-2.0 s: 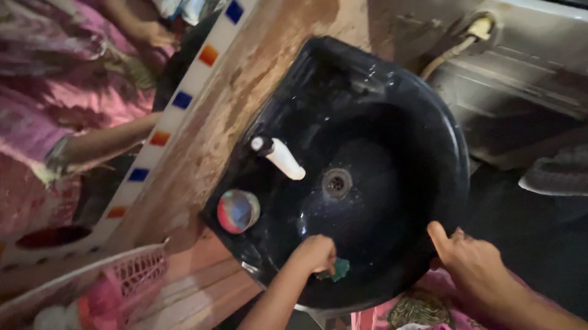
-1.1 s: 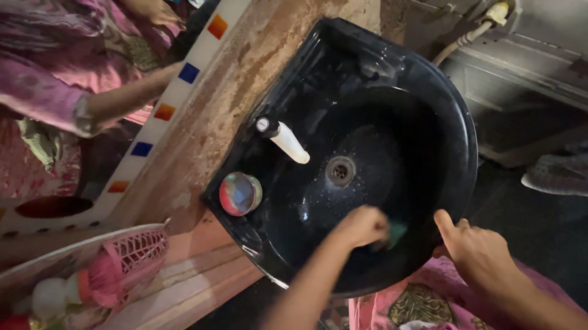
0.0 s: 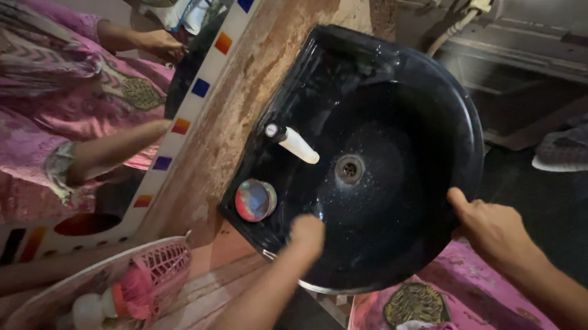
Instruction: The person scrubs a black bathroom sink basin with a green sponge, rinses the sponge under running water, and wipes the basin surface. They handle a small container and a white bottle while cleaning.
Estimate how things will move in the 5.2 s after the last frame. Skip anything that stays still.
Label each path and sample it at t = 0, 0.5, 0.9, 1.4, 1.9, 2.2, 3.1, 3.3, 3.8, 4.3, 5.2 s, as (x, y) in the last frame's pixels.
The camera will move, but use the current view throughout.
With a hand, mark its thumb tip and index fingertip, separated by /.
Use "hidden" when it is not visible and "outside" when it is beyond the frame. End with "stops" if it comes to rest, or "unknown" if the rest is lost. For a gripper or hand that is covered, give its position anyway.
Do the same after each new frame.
green scouring sponge: (290, 226) (287, 223) (285, 221) (299, 189) (300, 178) (304, 189) (325, 239) (322, 231) (319, 230) (317, 231) (324, 215)
black tap knob with silver cap: (274, 132) (274, 132) (274, 132) (274, 132) (274, 132) (274, 132) (260, 134) (259, 125) stops
left hand: (313, 232)/(312, 232) (310, 241)/(309, 240) (301, 231)/(298, 229) (290, 195)/(291, 197) (309, 192)/(308, 191) (324, 226)/(324, 226) (318, 243)/(315, 235) (316, 242)/(314, 233) (314, 241)/(310, 232) (312, 240)/(309, 231) (322, 219)/(316, 215)
right hand: (454, 229)/(459, 201) (459, 226)/(463, 206) (462, 226)/(462, 203) (457, 228)/(464, 207) (467, 224)/(462, 198) (403, 221)/(408, 189) (276, 131)/(269, 125) (333, 136)/(326, 142) (346, 111)/(337, 111) (321, 129)/(312, 130) (314, 146)/(307, 154)

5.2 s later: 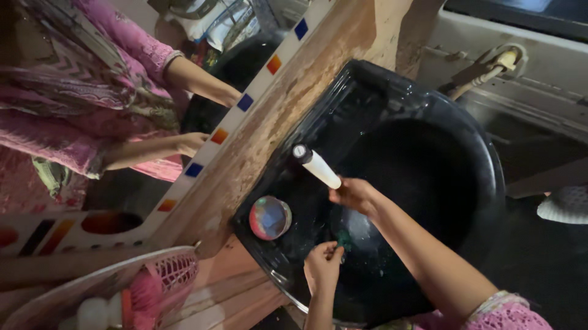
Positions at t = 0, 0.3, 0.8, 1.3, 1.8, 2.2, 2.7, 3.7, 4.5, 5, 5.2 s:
green scouring sponge: (343, 244) (343, 245) (335, 264) (345, 266) (353, 262) (360, 264) (311, 237) (314, 233) stops
left hand: (341, 248)/(334, 244) (341, 250)/(334, 246) (339, 263)/(334, 257) (346, 267)/(344, 262) (348, 268)/(346, 262) (354, 270)/(352, 265) (309, 245)/(302, 241) (309, 244)/(305, 240) stops
right hand: (336, 174)/(328, 180) (408, 146)/(402, 140) (344, 177)/(337, 172) (328, 197)/(320, 195) (328, 207)/(317, 205) (326, 195)/(319, 197) (343, 169)/(330, 170) (340, 195)/(334, 202) (340, 160)/(332, 166) (406, 216)/(416, 221) (367, 158)/(363, 164)

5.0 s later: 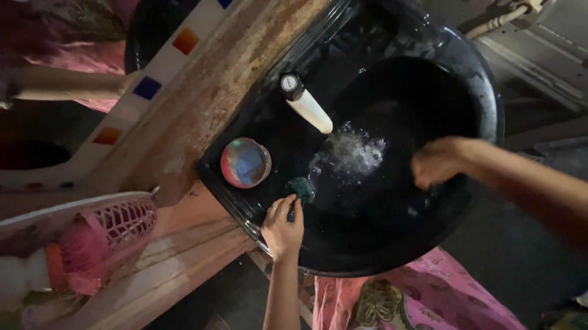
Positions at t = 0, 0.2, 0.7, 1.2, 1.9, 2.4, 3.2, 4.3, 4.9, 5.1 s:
green scouring sponge: (300, 190) (298, 190) (298, 191) (299, 192) (298, 194) (299, 195) (300, 198) (374, 196) (378, 173) (361, 139)
left hand: (296, 200)/(292, 196) (295, 201)/(291, 198) (294, 200)/(290, 196) (295, 203)/(291, 199) (294, 204)/(291, 198) (296, 205)/(294, 200) (300, 209)/(299, 205) (362, 195)/(364, 197) (373, 176)/(373, 175) (357, 144)/(356, 143)
right hand: (401, 184)/(409, 191) (370, 115)/(364, 121) (331, 162)/(342, 179) (385, 77)/(375, 87) (376, 196)/(397, 202) (369, 73)/(362, 89) (330, 135)/(319, 134) (413, 179)/(413, 174) (452, 206)/(450, 200) (444, 207)/(442, 194)

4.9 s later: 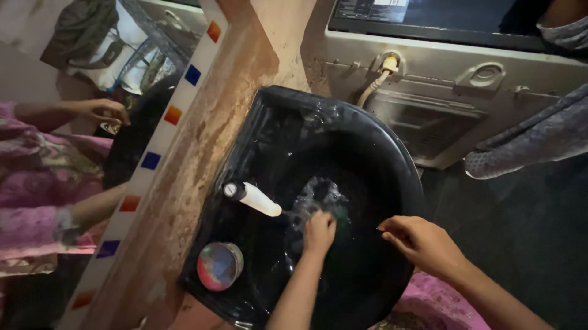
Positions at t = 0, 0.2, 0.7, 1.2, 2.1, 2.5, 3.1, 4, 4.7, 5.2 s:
green scouring sponge: (336, 217) (314, 192) (302, 221) (284, 208) (284, 174) (275, 181) (285, 147) (339, 116) (306, 92) (338, 117)
black tap knob with silver cap: (232, 191) (232, 191) (232, 191) (216, 191) (223, 187) (222, 189) (224, 192) hidden hidden hidden
left hand: (333, 221)/(333, 220) (311, 197)/(311, 197) (288, 216)/(285, 216) (232, 179)/(219, 191) (235, 191)/(228, 178) (222, 193)/(228, 179) (219, 190)/(227, 183) (220, 165)/(225, 176) (217, 169)/(223, 181) (218, 171)/(223, 183)
right hand: (381, 234)/(381, 229) (376, 237)/(375, 225) (324, 228)/(319, 219) (280, 216)/(282, 206) (282, 183)/(286, 172) (276, 189)/(276, 178) (288, 156)/(285, 142) (348, 127)/(343, 110) (309, 96)/(309, 93) (350, 119)/(332, 112)

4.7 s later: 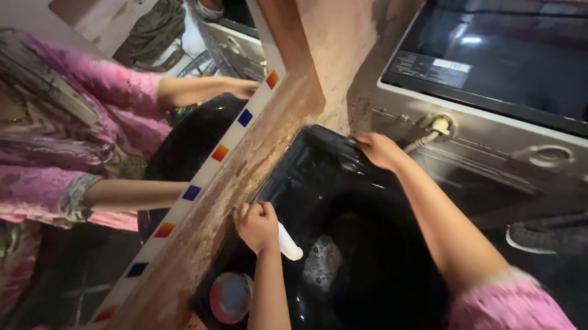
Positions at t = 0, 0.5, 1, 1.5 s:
green scouring sponge: (355, 141) (385, 172) (347, 137) (425, 223)
right hand: (357, 146)/(357, 143) (398, 177)/(380, 167) (351, 141)/(345, 136) (440, 219)/(420, 212)

